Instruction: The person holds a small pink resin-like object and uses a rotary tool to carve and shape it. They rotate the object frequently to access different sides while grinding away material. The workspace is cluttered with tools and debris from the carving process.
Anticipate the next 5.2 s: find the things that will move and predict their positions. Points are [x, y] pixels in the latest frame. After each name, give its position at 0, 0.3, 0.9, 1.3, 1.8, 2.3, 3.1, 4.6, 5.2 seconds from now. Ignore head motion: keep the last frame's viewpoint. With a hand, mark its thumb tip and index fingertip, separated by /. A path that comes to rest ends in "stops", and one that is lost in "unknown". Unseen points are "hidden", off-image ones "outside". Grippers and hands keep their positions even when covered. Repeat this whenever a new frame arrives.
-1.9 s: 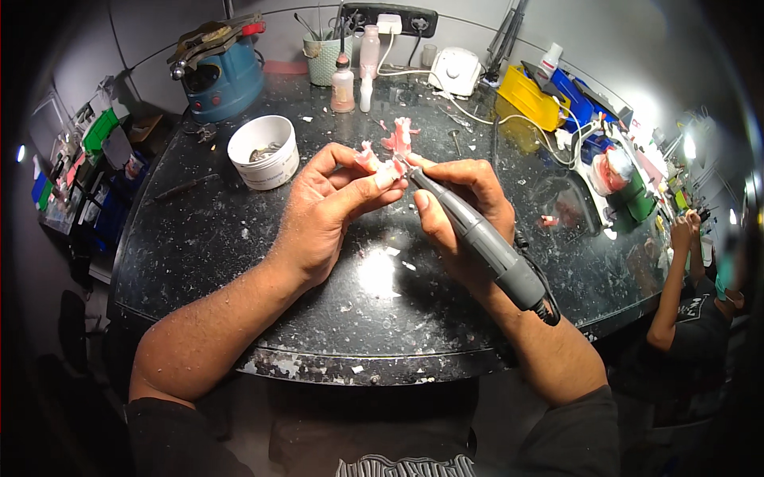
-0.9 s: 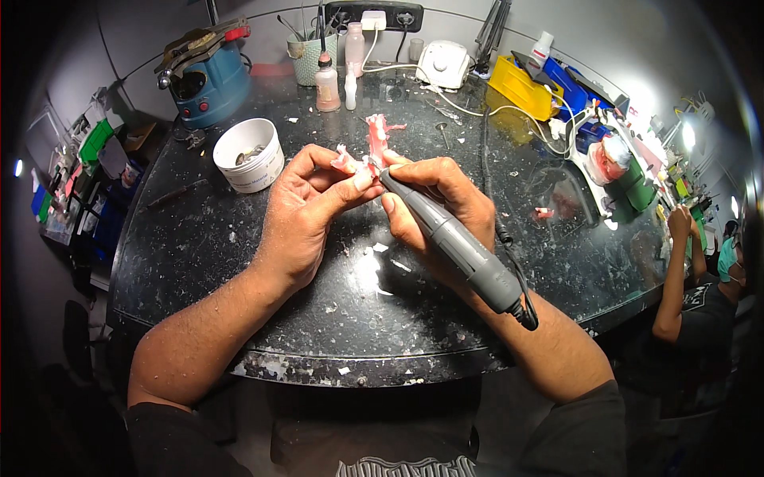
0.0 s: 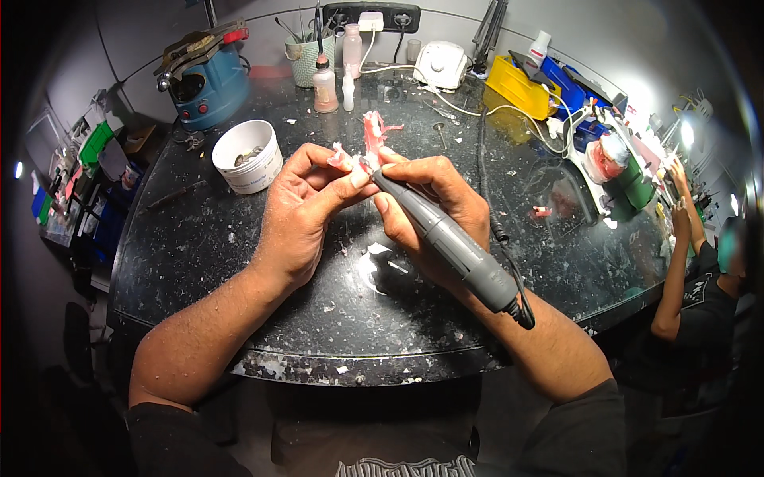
pink resin denture: [368, 150] [370, 154] [369, 152] [368, 152] [367, 151] [367, 153] [395, 167] [394, 172] [377, 168]
gray rotary tool handpiece: [451, 242] [463, 234] [455, 239] [456, 239] [449, 241] [450, 242] [483, 207] [458, 212] [470, 207]
left hand: [354, 176]/[345, 169] [355, 171]/[346, 165] [352, 174]/[345, 162] [353, 173]/[345, 163] [352, 176]/[343, 164] [357, 177]/[343, 167] [369, 202]/[384, 187] [365, 217]/[385, 203] [354, 191]/[373, 181]
right hand: [381, 202]/[388, 175] [394, 188]/[404, 161] [381, 202]/[395, 169] [381, 202]/[393, 169] [377, 207]/[388, 173] [382, 197]/[391, 171] [400, 174]/[431, 142] [402, 183]/[435, 152] [404, 176]/[425, 149]

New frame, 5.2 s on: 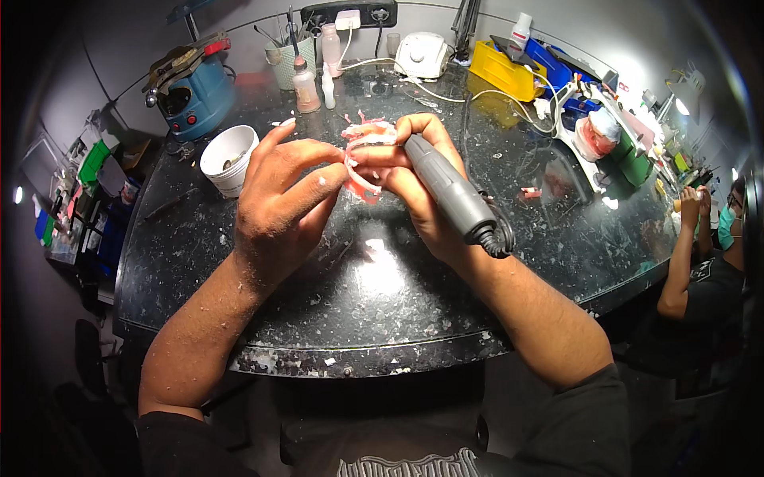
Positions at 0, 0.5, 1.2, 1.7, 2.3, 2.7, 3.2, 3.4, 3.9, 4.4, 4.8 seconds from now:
pink resin denture: [352, 160] [356, 161] [365, 157] [335, 140] [340, 139] [341, 140] [340, 137] stops
gray rotary tool handpiece: [449, 191] [454, 191] [437, 190] [453, 179] [442, 216] [440, 214] [436, 217] [441, 213] [435, 216] stops
left hand: [333, 185]/[348, 172] [340, 187]/[351, 174] [348, 198]/[355, 176] [322, 161]/[313, 147] [325, 165]/[311, 143] [324, 167]/[311, 141] [324, 164]/[311, 144] stops
right hand: [378, 165]/[398, 136] [371, 165]/[402, 133] [366, 164]/[393, 142] [388, 142]/[416, 123] [362, 185]/[374, 146] [361, 187]/[371, 151] [359, 189]/[367, 153] [362, 185]/[372, 150] [358, 190]/[368, 154] stops

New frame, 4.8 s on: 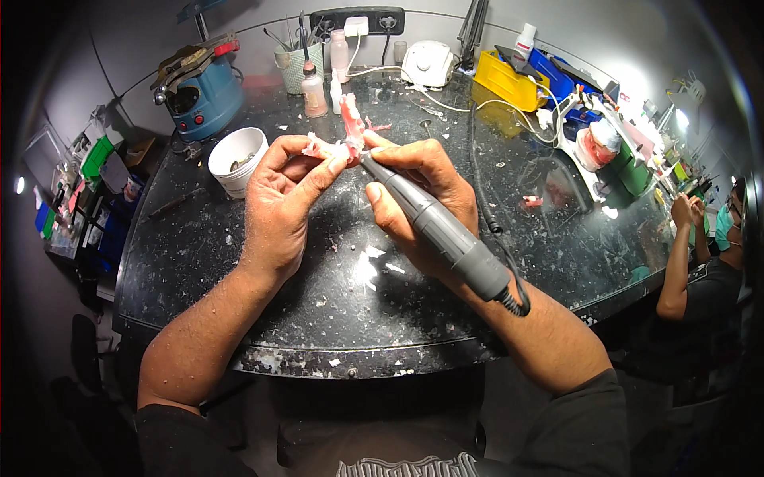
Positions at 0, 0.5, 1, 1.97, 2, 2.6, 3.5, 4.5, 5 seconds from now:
left hand: [334, 164]/[323, 147] [338, 169]/[319, 160] [336, 171]/[319, 161] [335, 172]/[321, 150] [336, 172]/[322, 150] [338, 170]/[321, 154] [326, 165]/[320, 145] [331, 167]/[318, 148] [337, 174]/[316, 163]
right hand: [371, 194]/[375, 159] [367, 195]/[371, 160] [362, 195]/[366, 163] [367, 194]/[373, 159] [368, 193]/[375, 158] [368, 193]/[380, 155] [369, 198]/[370, 159] [366, 201]/[372, 159] [357, 200]/[369, 158]

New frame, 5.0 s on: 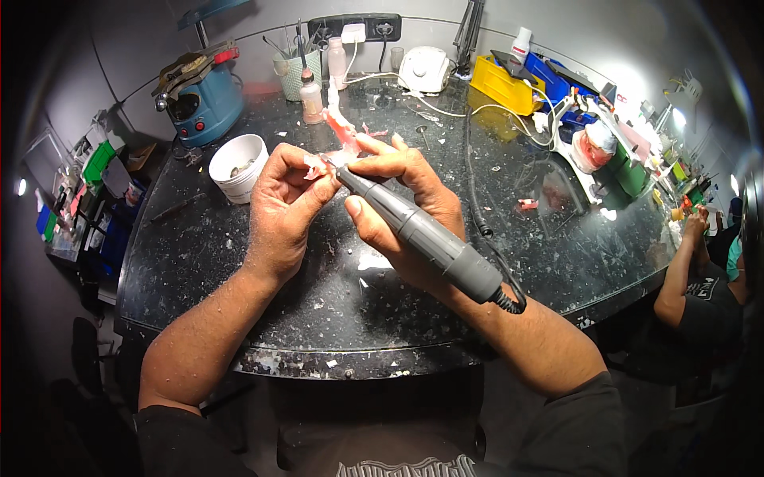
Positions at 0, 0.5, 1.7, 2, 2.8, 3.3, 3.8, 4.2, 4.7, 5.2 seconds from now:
pink resin denture: [344, 147] [362, 159] [353, 149] stops
gray rotary tool handpiece: [425, 236] [456, 211] [424, 240] [423, 240] [423, 241] [419, 244] [423, 244] [425, 243] [418, 242] [424, 239]
left hand: [333, 180]/[314, 170] [347, 185]/[339, 156] [337, 176]/[325, 173] stops
right hand: [353, 205]/[363, 165] [383, 164]/[399, 129] [354, 202]/[363, 170] [350, 206]/[362, 172] [349, 209]/[360, 174] [346, 210]/[357, 174] [355, 203]/[363, 174] [353, 204]/[361, 175] [346, 206]/[354, 172] [345, 213]/[356, 176]

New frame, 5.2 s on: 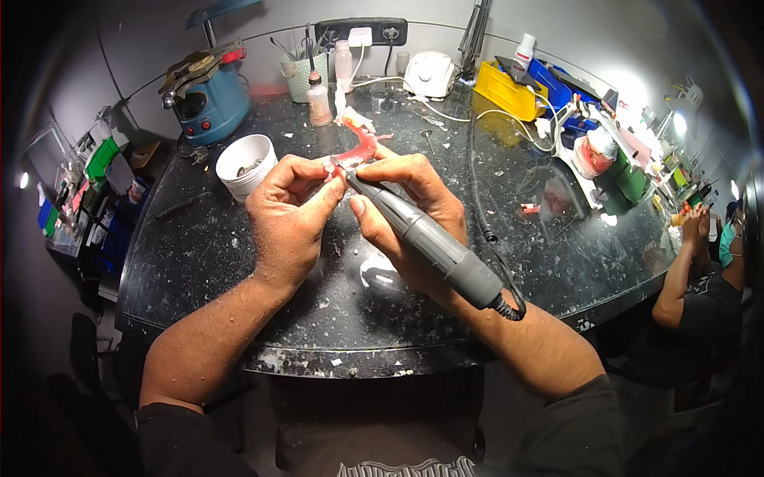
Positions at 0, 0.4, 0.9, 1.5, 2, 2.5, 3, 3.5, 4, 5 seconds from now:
pink resin denture: [362, 150] [359, 151] [357, 149] [357, 151] [351, 160] [351, 166] stops
gray rotary tool handpiece: [430, 241] [431, 240] [426, 243] [437, 235] [470, 225] [448, 226] [449, 224] [449, 223] [447, 224] [440, 229]
left hand: [339, 181]/[332, 176] [340, 181]/[330, 176] [340, 180]/[329, 176] [340, 175]/[326, 172] [329, 167]/[318, 154] [330, 165]/[325, 138] [333, 167]/[329, 142] [332, 167]/[329, 143] [333, 166]/[329, 141] [330, 163]/[324, 138]
right hand: [352, 214]/[364, 177] [353, 210]/[367, 176] [355, 208]/[369, 172] [365, 203]/[380, 170] [397, 181]/[411, 156] [378, 193]/[389, 163] [379, 190]/[390, 162] [376, 196]/[384, 166] [373, 200]/[381, 172] [369, 206]/[376, 173]

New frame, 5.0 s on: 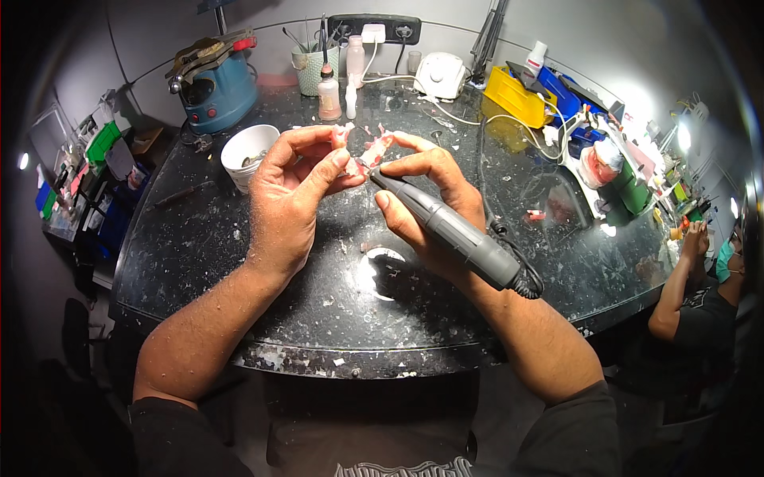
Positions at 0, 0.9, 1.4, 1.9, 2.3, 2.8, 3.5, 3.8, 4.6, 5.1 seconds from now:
pink resin denture: [363, 162] [361, 160] [366, 150] [364, 154] [365, 153] [365, 152] [371, 147] [374, 147] [369, 144] [374, 149]
gray rotary tool handpiece: [451, 231] [443, 238] [445, 235] [444, 238] [443, 239] [445, 239] [448, 236] [445, 238] [477, 237] [489, 205]
left hand: [343, 158]/[339, 133] [338, 154]/[331, 129] [341, 156]/[331, 137] [344, 162]/[329, 146] [343, 164]/[329, 147] [344, 165]/[330, 148] [352, 174]/[333, 152] [356, 176]/[336, 156] [352, 170]/[332, 153] [363, 190]/[350, 171]
right hand: [381, 204]/[390, 172] [381, 211]/[386, 174] [387, 197]/[394, 166] [380, 201]/[388, 170] [377, 205]/[385, 171] [378, 202]/[385, 169] [386, 198]/[392, 168] [381, 202]/[388, 167] [385, 201]/[412, 155] [417, 158]/[424, 126]

